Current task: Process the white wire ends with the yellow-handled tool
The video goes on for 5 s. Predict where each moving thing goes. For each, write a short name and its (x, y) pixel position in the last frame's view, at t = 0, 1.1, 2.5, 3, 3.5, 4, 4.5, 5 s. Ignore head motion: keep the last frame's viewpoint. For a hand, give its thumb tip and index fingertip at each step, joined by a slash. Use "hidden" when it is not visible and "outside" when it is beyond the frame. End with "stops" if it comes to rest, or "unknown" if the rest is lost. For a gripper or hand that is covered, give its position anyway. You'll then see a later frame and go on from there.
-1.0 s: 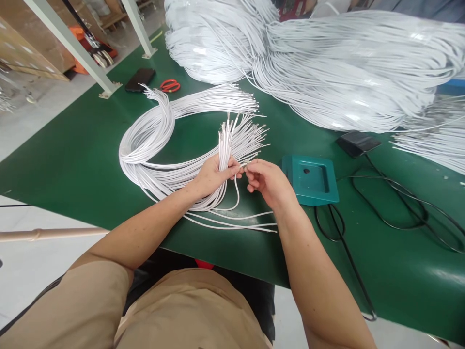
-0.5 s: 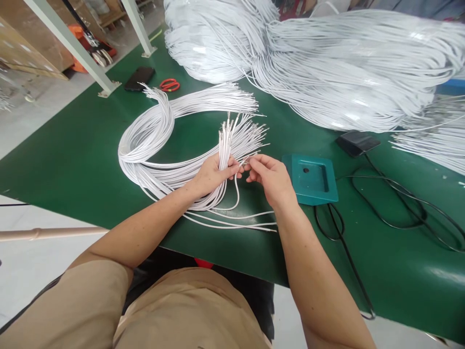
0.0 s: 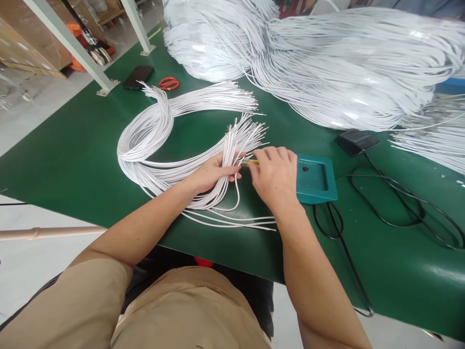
left hand: (243, 169)/(246, 155) (241, 169)/(243, 158) (246, 170)/(234, 167) (245, 168)/(232, 167) (245, 168)/(233, 166) (245, 167)/(232, 165) (243, 167)/(247, 156) (241, 167)/(243, 154)
right hand: (255, 161)/(255, 161) (283, 157)/(282, 151) (243, 158)/(246, 167) (246, 155)/(248, 165) (250, 152)/(245, 158) (249, 152)/(244, 159) (247, 159)/(244, 166) (260, 163)/(257, 163)

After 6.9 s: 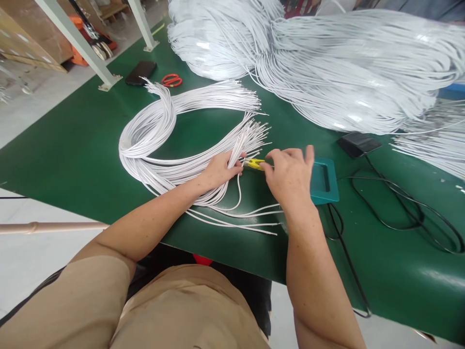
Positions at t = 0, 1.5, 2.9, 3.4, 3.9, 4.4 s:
left hand: (241, 169)/(246, 157) (249, 175)/(238, 167) (248, 170)/(249, 152) (247, 168)/(249, 154) (242, 168)/(245, 155) (241, 169)/(244, 157)
right hand: (273, 160)/(269, 159) (249, 157)/(247, 163) (248, 158)/(246, 162) (265, 163)/(263, 162) (272, 163)/(263, 166) (286, 157)/(286, 151)

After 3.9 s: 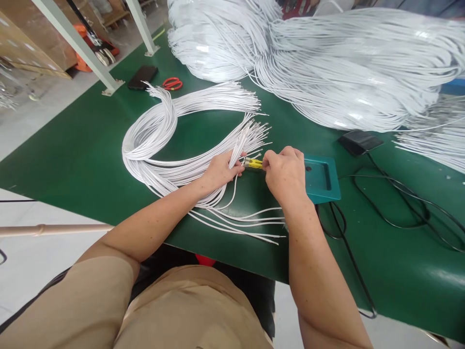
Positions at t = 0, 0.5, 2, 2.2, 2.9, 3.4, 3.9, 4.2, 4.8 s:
left hand: (243, 168)/(246, 156) (242, 170)/(244, 157) (247, 168)/(236, 164) (247, 168)/(237, 164) (247, 167)/(246, 152) (246, 167)/(246, 155) (244, 165)/(246, 156) stops
right hand: (273, 163)/(263, 166) (286, 156)/(286, 150) (246, 159)/(247, 165) (247, 156)/(246, 161) (245, 157)/(244, 160) (253, 160)/(251, 162) (269, 165)/(263, 167) (271, 162)/(263, 165) (286, 157)/(286, 150)

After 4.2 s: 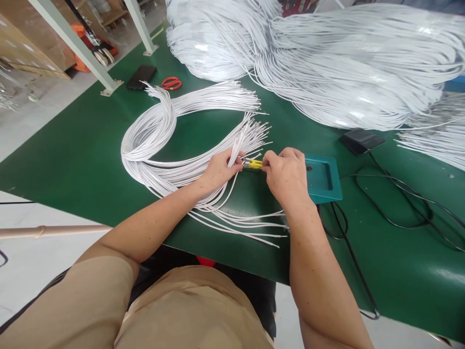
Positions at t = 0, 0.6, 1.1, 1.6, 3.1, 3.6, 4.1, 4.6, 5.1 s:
left hand: (241, 166)/(243, 157) (240, 166)/(243, 159) (240, 155)/(237, 150) (240, 160)/(240, 154) (245, 167)/(236, 163) stops
right hand: (271, 162)/(264, 165) (286, 157)/(286, 150) (226, 185)/(226, 188) (225, 206)/(230, 217) (247, 157)/(247, 158) (253, 152)/(244, 155) (253, 147)/(244, 162) (245, 160)/(241, 159) (249, 159)/(244, 156)

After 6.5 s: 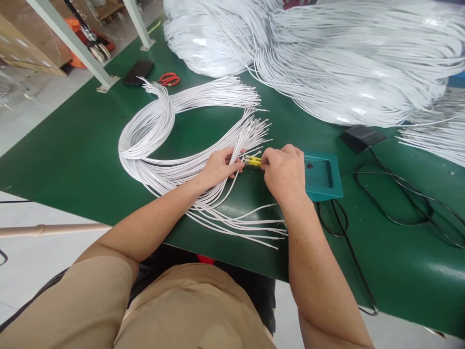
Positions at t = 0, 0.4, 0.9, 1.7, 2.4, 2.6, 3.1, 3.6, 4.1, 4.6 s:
left hand: (245, 166)/(246, 152) (245, 168)/(247, 154) (243, 163)/(242, 149) (250, 171)/(243, 163) (249, 165)/(237, 162) (247, 166)/(235, 161) (248, 170)/(239, 166) (247, 165)/(248, 150) stops
right hand: (272, 163)/(263, 165) (273, 157)/(270, 156) (259, 158)/(254, 158) (246, 154)/(251, 158) (253, 150)/(252, 160) (249, 153)/(252, 163) (250, 146)/(250, 164) (249, 156)/(244, 161) (267, 160)/(264, 158) (271, 162)/(263, 164)

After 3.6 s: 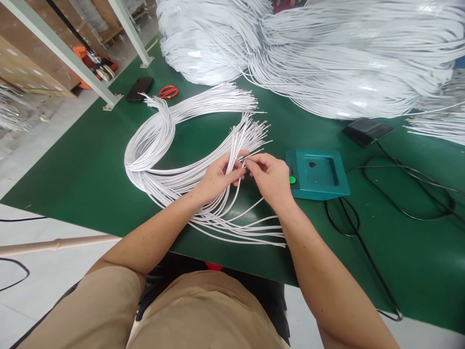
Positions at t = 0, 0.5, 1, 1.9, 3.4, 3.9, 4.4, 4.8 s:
left hand: (247, 170)/(247, 155) (248, 169)/(246, 156) (243, 168)/(245, 156) (243, 167)/(237, 153) (249, 174)/(241, 169) (248, 174)/(240, 170) (249, 172)/(242, 167) (251, 173)/(241, 165)
right hand: (248, 160)/(244, 166) (268, 162)/(264, 161) (272, 164)/(264, 166) (229, 186)/(228, 190) (249, 156)/(251, 159) (250, 157)/(251, 166) (247, 159)/(248, 164) (249, 147)/(251, 166)

